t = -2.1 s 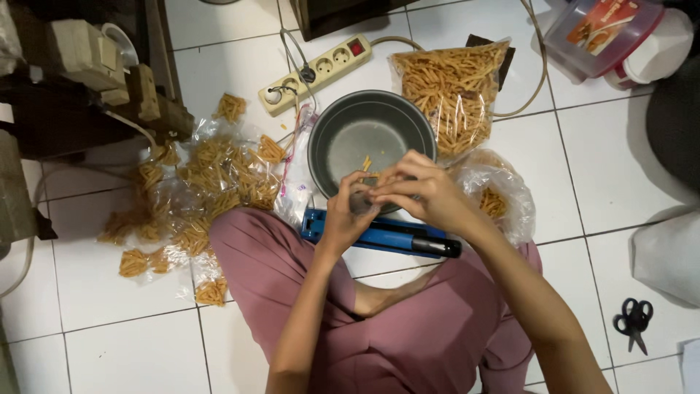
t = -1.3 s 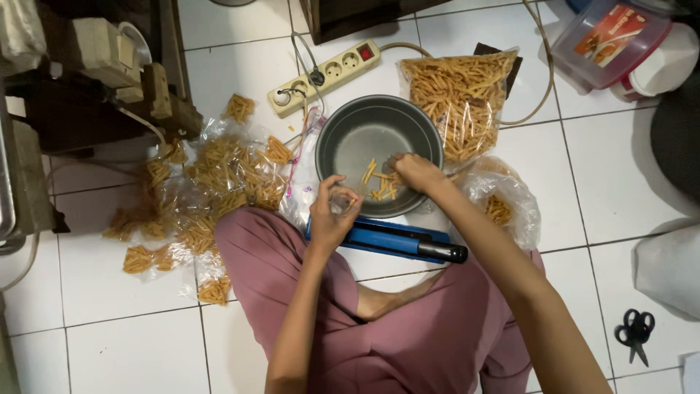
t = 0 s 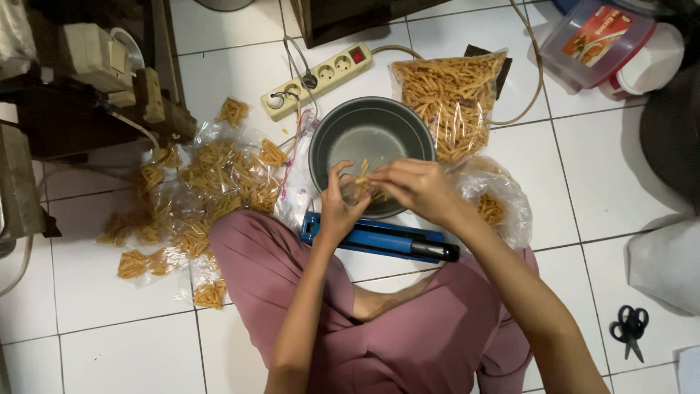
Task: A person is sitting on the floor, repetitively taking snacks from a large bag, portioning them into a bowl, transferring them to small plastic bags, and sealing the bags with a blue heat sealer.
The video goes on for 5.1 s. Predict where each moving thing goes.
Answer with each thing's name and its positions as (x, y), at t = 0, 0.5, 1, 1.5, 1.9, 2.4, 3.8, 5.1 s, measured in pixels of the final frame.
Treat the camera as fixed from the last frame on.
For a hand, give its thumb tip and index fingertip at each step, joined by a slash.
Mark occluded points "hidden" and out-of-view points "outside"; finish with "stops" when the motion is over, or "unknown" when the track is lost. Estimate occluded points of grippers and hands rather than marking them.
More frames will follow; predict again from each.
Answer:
small clear plastic bag: (354, 192) (356, 193) (338, 195) (334, 198) (337, 197) (356, 196) (341, 196) (366, 191)
bunch of yellow snack sticks: hidden hidden (377, 192) (379, 184) (383, 168) (375, 186) hidden hidden
bunch of yellow snack sticks: hidden hidden hidden hidden (380, 183) hidden (382, 169) (373, 180)
left hand: (372, 192)/(356, 162) (374, 196)/(359, 166) (356, 196)/(335, 170) (352, 197)/(332, 172) (354, 197)/(337, 170) (369, 200)/(358, 172) (357, 199)/(341, 171) (384, 201)/(369, 170)
right hand: (377, 185)/(373, 184) (372, 190)/(369, 192) (390, 179)/(382, 173) (381, 189)/(385, 182) (388, 179)/(387, 170) (382, 192)/(380, 185) (388, 185)/(392, 177) (384, 191)/(377, 178)

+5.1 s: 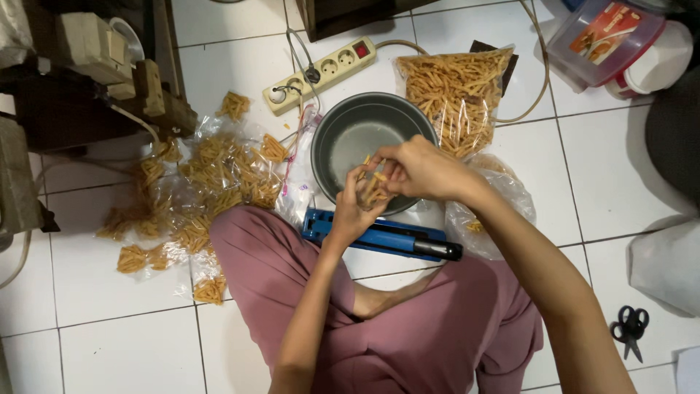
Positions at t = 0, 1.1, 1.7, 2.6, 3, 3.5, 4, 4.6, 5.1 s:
small clear plastic bag: (370, 188) (363, 193) (359, 188) (360, 191) (333, 184) (344, 189) (372, 198) (372, 204) (365, 203)
left hand: (388, 199)/(373, 167) (386, 201)/(368, 164) (375, 196)/(369, 167) (381, 201)/(371, 179) (351, 189)/(336, 168) (363, 194)/(352, 174) (386, 208)/(379, 185) (392, 217)/(387, 195) (387, 205)/(381, 196)
right hand: (389, 189)/(382, 176) (370, 190)/(377, 187) (371, 194)/(386, 184) (366, 188)/(376, 181) (379, 158)/(375, 148) (393, 163)/(389, 152) (412, 193)/(396, 186) (379, 190)/(388, 199) (370, 193)/(380, 194)

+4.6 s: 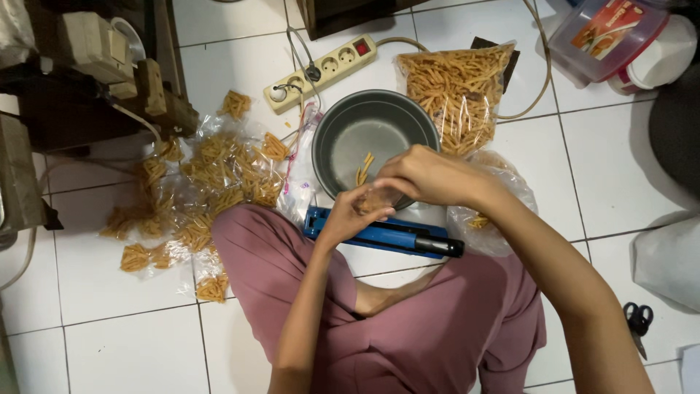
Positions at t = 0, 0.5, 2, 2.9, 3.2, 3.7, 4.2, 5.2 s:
small clear plastic bag: (373, 200) (366, 199) (347, 189) (364, 203) (366, 207) (372, 206) (331, 189) (352, 195)
yellow snack stick: (367, 162) (367, 162) (386, 151) (371, 198) hidden hidden hidden hidden
pair of yellow snack sticks: (360, 176) (360, 176) (360, 176) (360, 176) (360, 176) (360, 176) (360, 176) (400, 151)
left hand: (394, 214)/(388, 192) (388, 201)/(382, 193) (360, 199)/(354, 179) (387, 213)/(384, 198) (388, 218)/(385, 199) (381, 202)/(389, 190) (328, 187)/(326, 171) (367, 197)/(362, 180)
right hand: (380, 186)/(389, 196) (371, 190)/(381, 190) (398, 166)/(394, 154) (385, 189)/(383, 189) (383, 199)/(383, 202) (383, 194)/(391, 189) (375, 166)/(370, 160) (396, 160)/(398, 144)

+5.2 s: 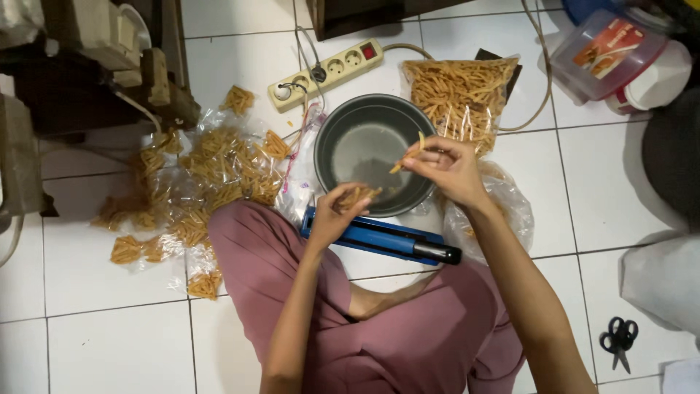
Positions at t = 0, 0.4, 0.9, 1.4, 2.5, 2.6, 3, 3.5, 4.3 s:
small clear plastic bag: (355, 198) (365, 204) (366, 205) (368, 205) (379, 197) stops
pair of yellow snack sticks: (408, 156) (407, 176) hidden hidden hidden hidden hidden hidden hidden
left hand: (370, 200)/(366, 183) (385, 212)/(377, 187) (385, 218)/(379, 194) (388, 214)/(385, 191) (375, 190)/(378, 185) (363, 182)/(366, 180) (371, 181)/(372, 178) stops
right hand: (403, 165)/(406, 150) (401, 189)/(406, 174) (397, 194)/(397, 190) (386, 224)/(384, 205) (390, 191)/(397, 191) (392, 191)/(401, 190) (391, 199)/(395, 192) (382, 194)/(377, 187) (381, 203)/(381, 203)

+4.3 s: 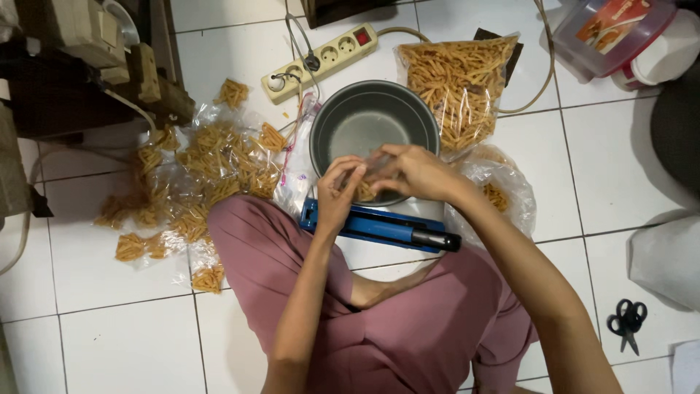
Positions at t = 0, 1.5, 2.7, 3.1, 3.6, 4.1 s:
small clear plastic bag: (369, 183) (365, 187) (373, 289) (383, 282) (387, 257) (387, 252)
left hand: (364, 166)/(366, 163) (362, 171)/(361, 167) (377, 295)/(369, 276) (390, 282)/(385, 276) (394, 258)/(388, 250) (392, 250)/(387, 242)
right hand: (376, 192)/(376, 192) (380, 186)/(376, 133) (363, 283)/(369, 282) (382, 275)/(385, 262) (420, 213)/(422, 221) (415, 222)/(406, 216)

